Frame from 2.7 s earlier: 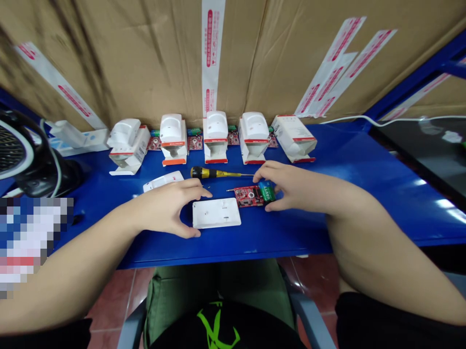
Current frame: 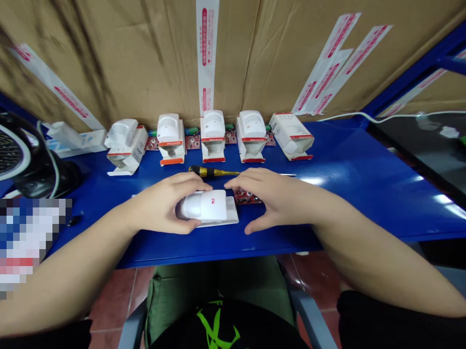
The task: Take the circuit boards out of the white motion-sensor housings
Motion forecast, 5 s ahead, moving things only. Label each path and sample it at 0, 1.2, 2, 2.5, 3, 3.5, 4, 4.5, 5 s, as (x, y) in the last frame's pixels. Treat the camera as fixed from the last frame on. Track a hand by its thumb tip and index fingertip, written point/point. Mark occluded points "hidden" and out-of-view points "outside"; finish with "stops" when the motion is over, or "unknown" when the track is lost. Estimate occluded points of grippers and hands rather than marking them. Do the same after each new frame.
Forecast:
white sensor front cover: (203, 206) (214, 207) (216, 211) (218, 210) (217, 212) (220, 226) (240, 211) (295, 124) (296, 119)
left hand: (196, 218)/(213, 194) (205, 222)/(215, 200) (201, 226)/(217, 197) (198, 225)/(216, 201) (200, 230)/(214, 203) (200, 232)/(207, 216) (200, 212)/(198, 211) (188, 184)/(186, 188) (188, 183)/(186, 188)
right hand: (243, 234)/(222, 192) (222, 225)/(216, 200) (227, 227)/(224, 207) (235, 225)/(226, 202) (229, 224)/(226, 206) (236, 218)/(214, 210) (253, 239)/(229, 195) (290, 136)/(283, 123) (285, 131)/(288, 122)

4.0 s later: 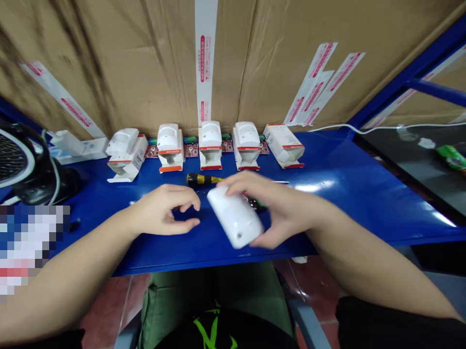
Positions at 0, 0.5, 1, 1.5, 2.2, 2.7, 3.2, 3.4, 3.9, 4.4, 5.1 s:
white sensor front cover: (235, 216) (286, 135) (287, 131) (215, 203) (214, 195) (255, 193) (263, 197) (263, 195) (262, 194) stops
left hand: (198, 218)/(196, 216) (186, 190)/(184, 194) (186, 190)/(184, 194) (202, 225)/(206, 190) (205, 218)/(203, 182) (187, 233)/(203, 198) (192, 190)/(204, 195) (196, 191)/(205, 196) (193, 196)/(198, 204) (186, 196)/(191, 204) (216, 220)/(216, 229)
right hand: (248, 243)/(225, 201) (282, 146)/(275, 134) (278, 141)/(281, 133) (226, 218)/(214, 205) (213, 212)/(208, 187) (258, 204)/(243, 188) (264, 210)/(253, 192) (265, 209)/(253, 191) (263, 207)/(253, 189) (263, 204)/(254, 186) (264, 203)/(256, 186)

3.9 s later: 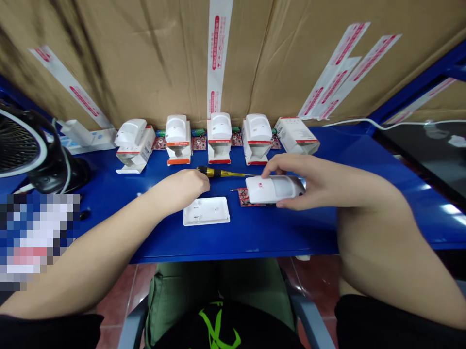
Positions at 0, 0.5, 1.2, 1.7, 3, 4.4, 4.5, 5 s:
white sensor front cover: (275, 189) (277, 187) (277, 186) (276, 185) (271, 186) (277, 180) (278, 180) (276, 176)
left hand: (200, 190)/(205, 198) (194, 189)/(198, 197) (225, 214)/(225, 223) (211, 232)/(222, 203) (203, 224)/(221, 208) (199, 224)/(218, 203) stops
right hand: (275, 203)/(264, 184) (275, 199)/(267, 181) (276, 199)/(268, 181) (275, 198)/(265, 179) (270, 199)/(261, 182) (275, 190)/(270, 178) (273, 187)/(271, 175) (261, 208)/(259, 213)

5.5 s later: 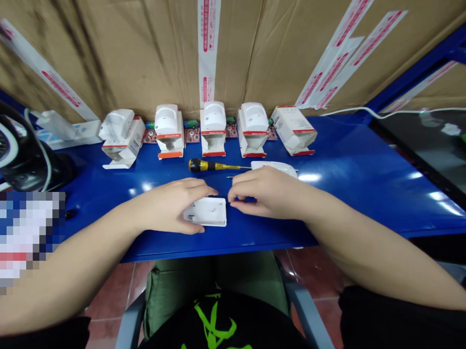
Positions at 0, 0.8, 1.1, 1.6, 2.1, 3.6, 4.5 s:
white sensor front cover: (274, 168) (273, 172) (274, 172) (231, 196) (210, 200) stops
white sensor back plate: (205, 211) (205, 212) (205, 209) (197, 206) (206, 213) hidden hidden
left hand: (200, 227)/(215, 200) (197, 224)/(213, 205) (200, 222)/(214, 201) (197, 227)/(210, 175) (194, 215)/(207, 176) (193, 213)/(205, 188) (195, 213)/(205, 192)
right hand: (232, 201)/(234, 208) (274, 180)/(268, 166) (273, 181)/(269, 169) (232, 209)/(220, 190) (211, 212)/(201, 194) (215, 215)/(204, 196) (215, 215)/(204, 196)

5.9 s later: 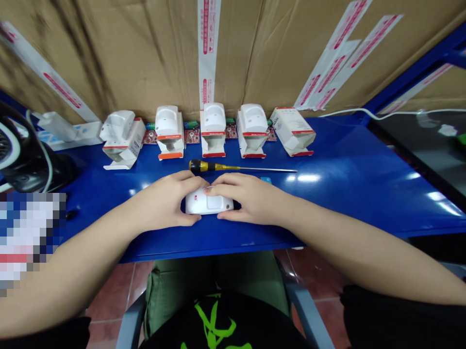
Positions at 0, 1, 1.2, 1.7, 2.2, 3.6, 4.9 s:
white sensor front cover: (209, 201) (208, 200) (207, 201) (207, 200) (207, 199) (320, 96) (297, 114)
left hand: (195, 212)/(208, 192) (192, 211)/(205, 191) (194, 212)/(206, 190) (199, 214)/(207, 193) (196, 211)/(208, 189) (197, 186)/(201, 170) (197, 189)/(202, 180)
right hand: (218, 214)/(205, 199) (217, 216)/(201, 196) (226, 214)/(201, 196) (224, 213)/(204, 198) (253, 184)/(249, 174) (310, 120)/(328, 101) (317, 107)/(318, 111)

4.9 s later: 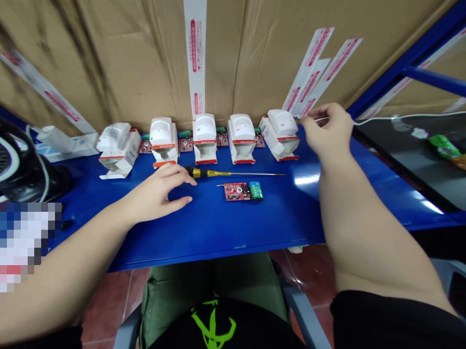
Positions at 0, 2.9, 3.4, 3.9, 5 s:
red circuit board with green battery: (242, 191) (305, 124) hidden hidden hidden
white motion sensor: (114, 138) (114, 138) (114, 138) (110, 139) (201, 187)
left hand: (190, 196)/(195, 187) (181, 184)/(187, 179) (134, 141)/(135, 156) (113, 146)/(111, 141) (187, 197)/(185, 189)
right hand: (297, 117)/(299, 120) (300, 129)/(299, 125) unknown

